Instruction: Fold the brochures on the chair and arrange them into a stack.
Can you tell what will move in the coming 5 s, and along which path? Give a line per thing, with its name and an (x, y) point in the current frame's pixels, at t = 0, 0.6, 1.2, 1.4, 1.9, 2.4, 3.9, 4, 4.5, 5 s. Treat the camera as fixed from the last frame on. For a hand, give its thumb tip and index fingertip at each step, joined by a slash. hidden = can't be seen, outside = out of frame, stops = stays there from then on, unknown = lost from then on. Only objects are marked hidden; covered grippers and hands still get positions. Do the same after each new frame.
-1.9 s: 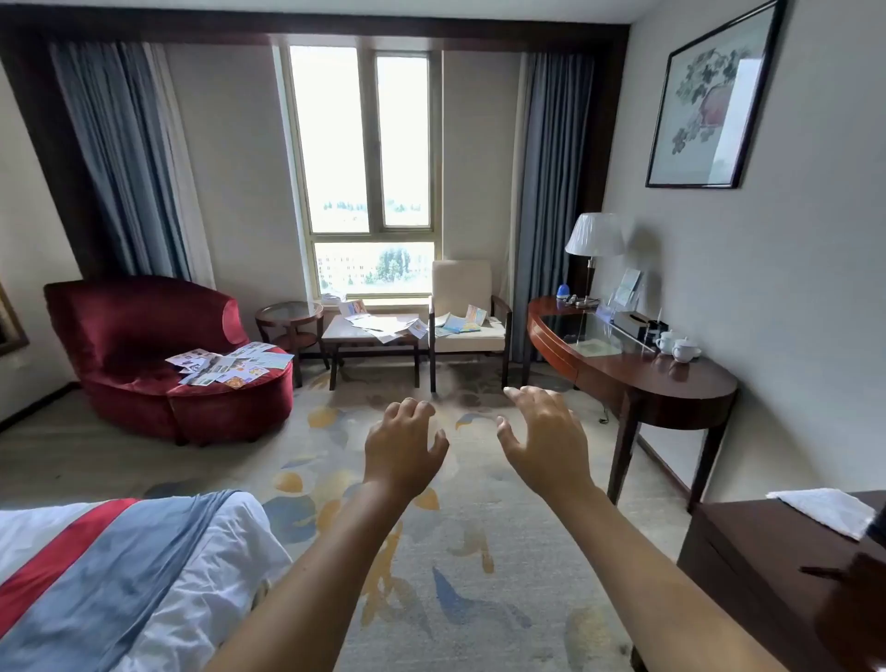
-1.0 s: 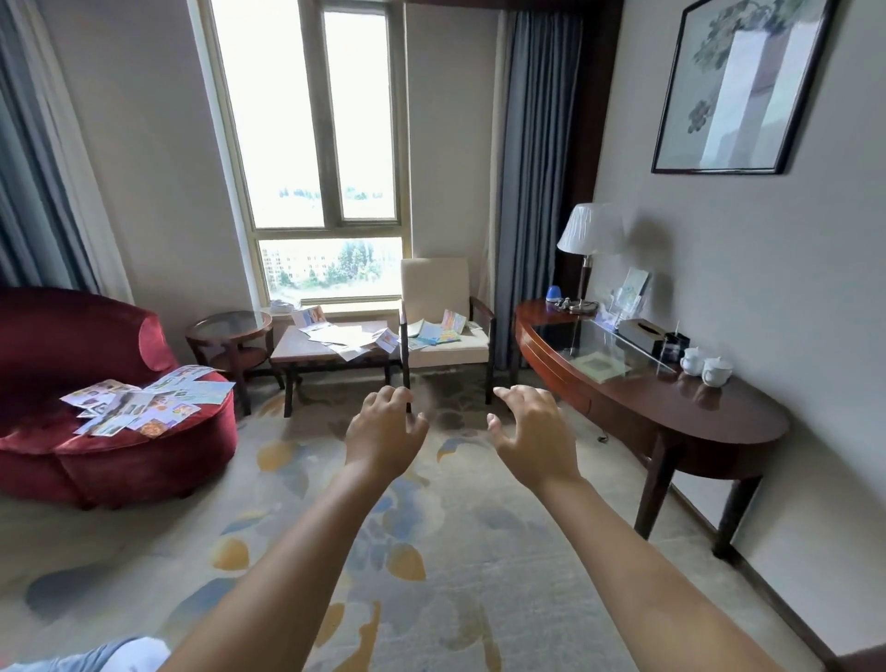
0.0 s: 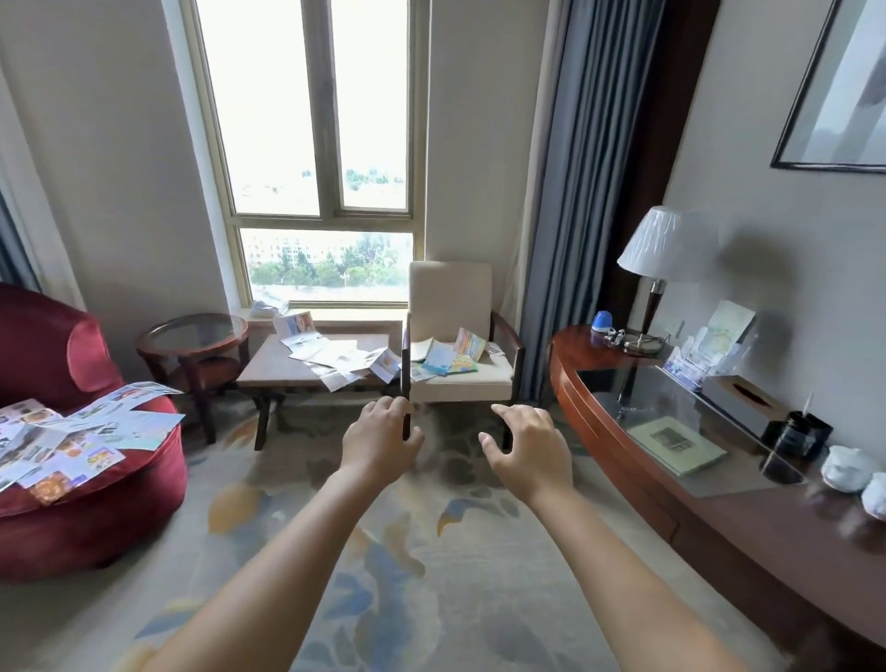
white and blue booklet with horseman silhouette: (439, 358) (439, 358) (439, 358) (439, 358) (439, 358) (439, 358) (446, 360) (446, 361) (445, 348) (444, 340)
green illustrated tourist map: (462, 364) (462, 364) (462, 364) (462, 364) (462, 364) (462, 364) (462, 359) (464, 358) (463, 338) (464, 332)
left hand: (418, 422)/(409, 407) (413, 315)/(410, 308) (448, 273)/(445, 269) (444, 272)/(442, 270) (439, 266)/(437, 265) (445, 282)/(443, 281) (441, 355)/(432, 355) (441, 355)/(434, 358) (438, 344)/(436, 347) (436, 337)/(435, 339)
right hand: (485, 432)/(496, 403) (468, 321)/(476, 306) (488, 282)/(494, 274) (484, 280)/(489, 273) (476, 275)/(480, 271) (475, 287)/(478, 284) (464, 363)/(465, 369) (467, 363)/(468, 366) (468, 344)/(468, 344) (472, 333)/(470, 332)

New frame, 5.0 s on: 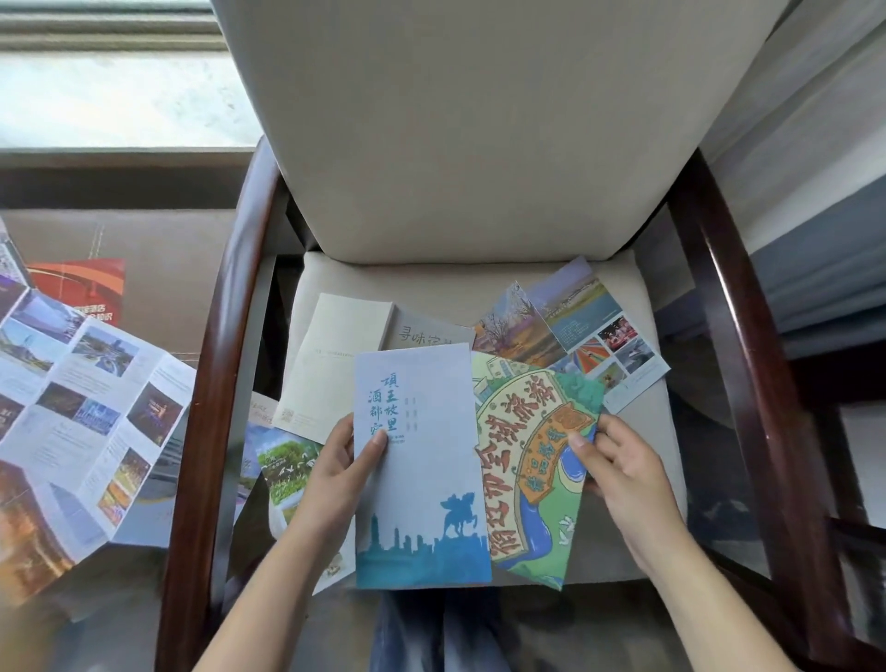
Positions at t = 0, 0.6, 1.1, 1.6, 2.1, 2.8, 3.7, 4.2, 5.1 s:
white and blue booklet with horseman silhouette: (419, 467) (450, 503) (534, 559) (548, 507) (567, 414) stops
green illustrated tourist map: (526, 468) (522, 502) (599, 544) (607, 502) (604, 508) (604, 508) (604, 508) hidden hidden
cream food guide booklet: (363, 346) (363, 346) (363, 346) (363, 346) (384, 381) (403, 401) (542, 522) (538, 502) (538, 502)
fold-out brochure with colorful field landscapes: (533, 337) (533, 337) (533, 337) (533, 337) (533, 337) (533, 337) (533, 337) (452, 389) (433, 359)
left hand: (383, 432)/(384, 414) (427, 464)/(420, 448) (512, 541)/(498, 518) (460, 477)/(453, 441) (397, 395)/(346, 360) (360, 409)/(370, 419) (531, 544)/(494, 517) (439, 436)/(418, 392) (474, 405)/(472, 352)
right hand: (570, 435)/(564, 421) (518, 454)/(521, 443) (562, 572)/(585, 526) (574, 523)/(612, 495) (428, 423)/(438, 400) (428, 414)/(458, 372) (573, 537)/(605, 507) (603, 380)/(602, 365) (578, 372)/(628, 368)

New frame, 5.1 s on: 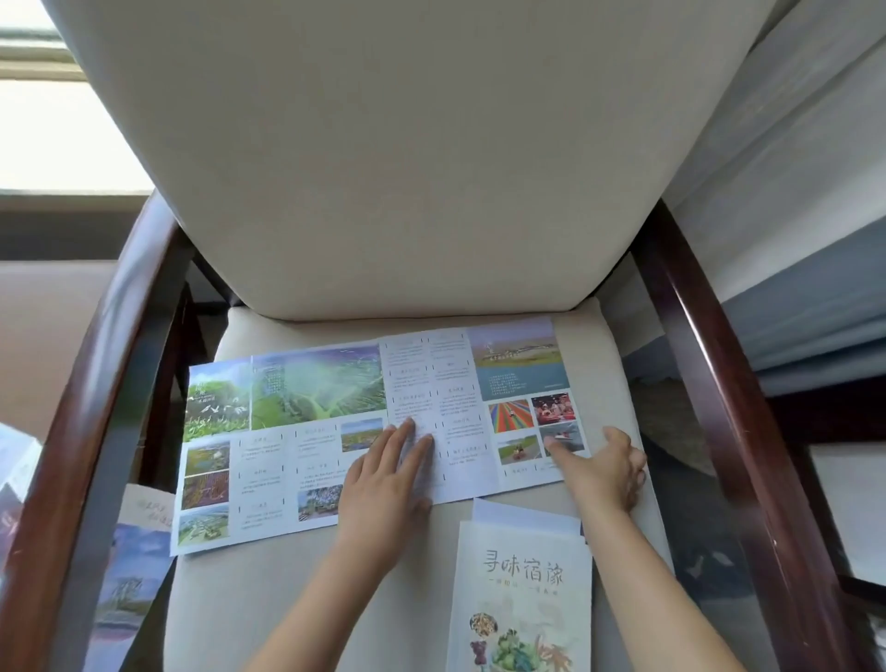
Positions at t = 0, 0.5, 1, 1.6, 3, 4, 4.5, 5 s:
green illustrated tourist map: (587, 637) (587, 637) (587, 637) (587, 637) (587, 637) (587, 637) (587, 637) (596, 602)
fold-out brochure with colorful field landscapes: (381, 430) (315, 418) (315, 426) (287, 428) (273, 458) (374, 501) (375, 510) (512, 638)
left hand: (428, 489)/(424, 424) (415, 474)/(422, 427) (320, 464)/(254, 438) (329, 466)/(279, 429) (227, 446)/(243, 466) (388, 534)/(375, 478) (350, 519)/(313, 467) (464, 668)/(443, 592)
right hand: (547, 442)/(601, 432) (443, 439)/(444, 420) (454, 415)/(474, 407) (447, 432)/(440, 418) (317, 454)/(343, 408) (399, 487)/(394, 483) (577, 628)/(627, 616) (579, 593)/(568, 615)

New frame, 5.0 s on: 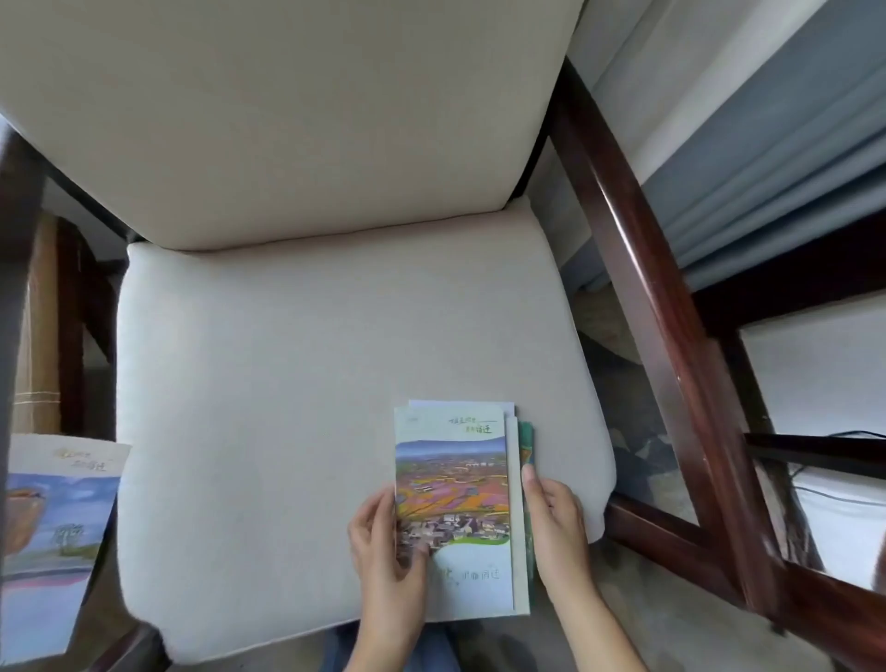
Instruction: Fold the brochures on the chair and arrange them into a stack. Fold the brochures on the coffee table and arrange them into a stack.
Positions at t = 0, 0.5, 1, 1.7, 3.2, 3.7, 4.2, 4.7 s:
white and blue booklet with horseman silhouette: (462, 406) (427, 379) (409, 322) hidden hidden hidden hidden hidden
green illustrated tourist map: (527, 464) (501, 454) (495, 340) hidden hidden hidden hidden hidden
cream food guide booklet: (519, 533) (497, 518) (413, 345) (446, 376) hidden hidden hidden hidden
fold-out brochure with colorful field landscapes: (454, 510) (430, 491) (407, 375) (392, 395) (399, 393) stops
left hand: (420, 550)/(394, 489) (407, 470)/(399, 456) (371, 384)/(351, 336) (370, 402)/(329, 382) unknown
right hand: (520, 468)/(514, 491) (460, 475)/(470, 448) (428, 391)/(435, 358) (419, 404)/(442, 368) unknown

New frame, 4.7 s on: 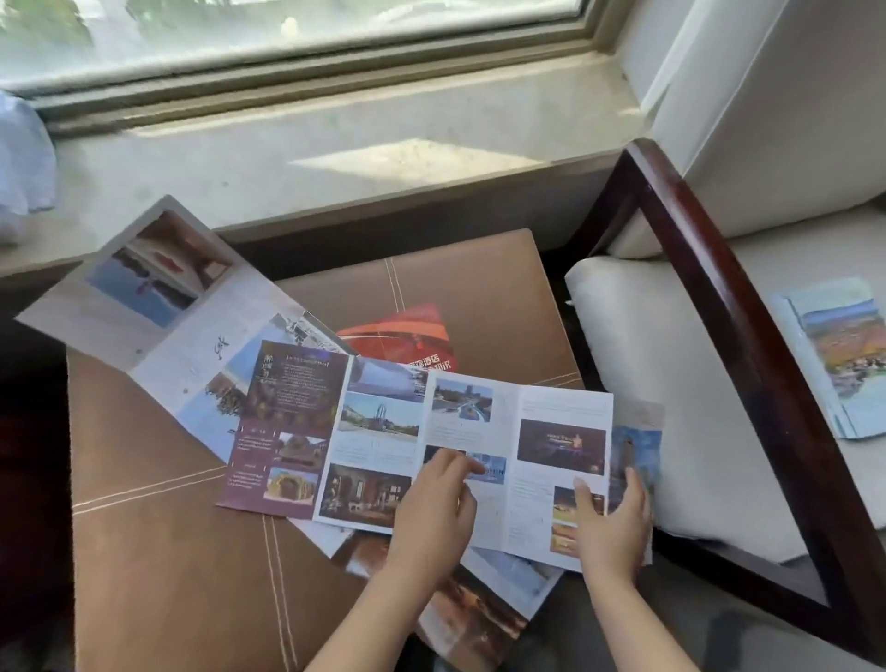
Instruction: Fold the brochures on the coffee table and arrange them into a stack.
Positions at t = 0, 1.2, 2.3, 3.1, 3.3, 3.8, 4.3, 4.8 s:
fold-out brochure with wine jar cover: (450, 450) (385, 461) (362, 452) (148, 564) (172, 549) (165, 551) stops
fold-out brochure with red monument cover: (228, 374) (228, 374) (228, 374) (268, 429) (268, 435) (313, 425) (347, 420) (320, 387)
left hand: (467, 479)/(484, 461) (402, 471)/(365, 428) (325, 448)/(306, 433) (111, 558)/(97, 557) (144, 551)/(97, 547) (404, 536)/(413, 493) (424, 525)/(420, 476) (413, 494)/(364, 429)
right hand: (581, 480)/(624, 466) (498, 442)/(512, 446) (381, 438)/(404, 411) (357, 515)/(354, 454) (371, 505)/(366, 444) (570, 531)/(588, 537) (548, 552)/(547, 555) (473, 482)/(498, 450)

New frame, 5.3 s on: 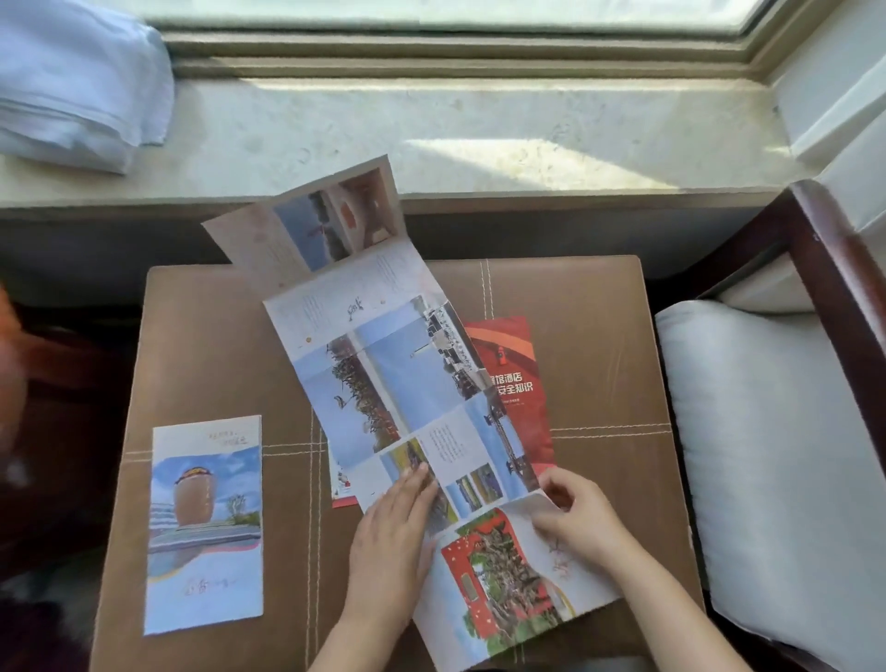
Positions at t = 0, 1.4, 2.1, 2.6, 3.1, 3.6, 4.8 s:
fold-out brochure with red monument cover: (415, 423) (370, 382) (371, 406) (412, 431) (417, 439) (220, 526) (189, 486)
left hand: (449, 532)/(434, 465) (359, 456)/(359, 440) (348, 471)/(350, 458) (338, 450)/(279, 404) (388, 448)/(364, 445) (175, 529)/(159, 499) (259, 456)/(252, 424)
right hand: (536, 519)/(537, 508) (450, 465)/(443, 382) (446, 448)/(443, 442) (467, 437)/(474, 440) (447, 440)/(471, 437) (254, 539)/(270, 521) (471, 423)/(483, 408)

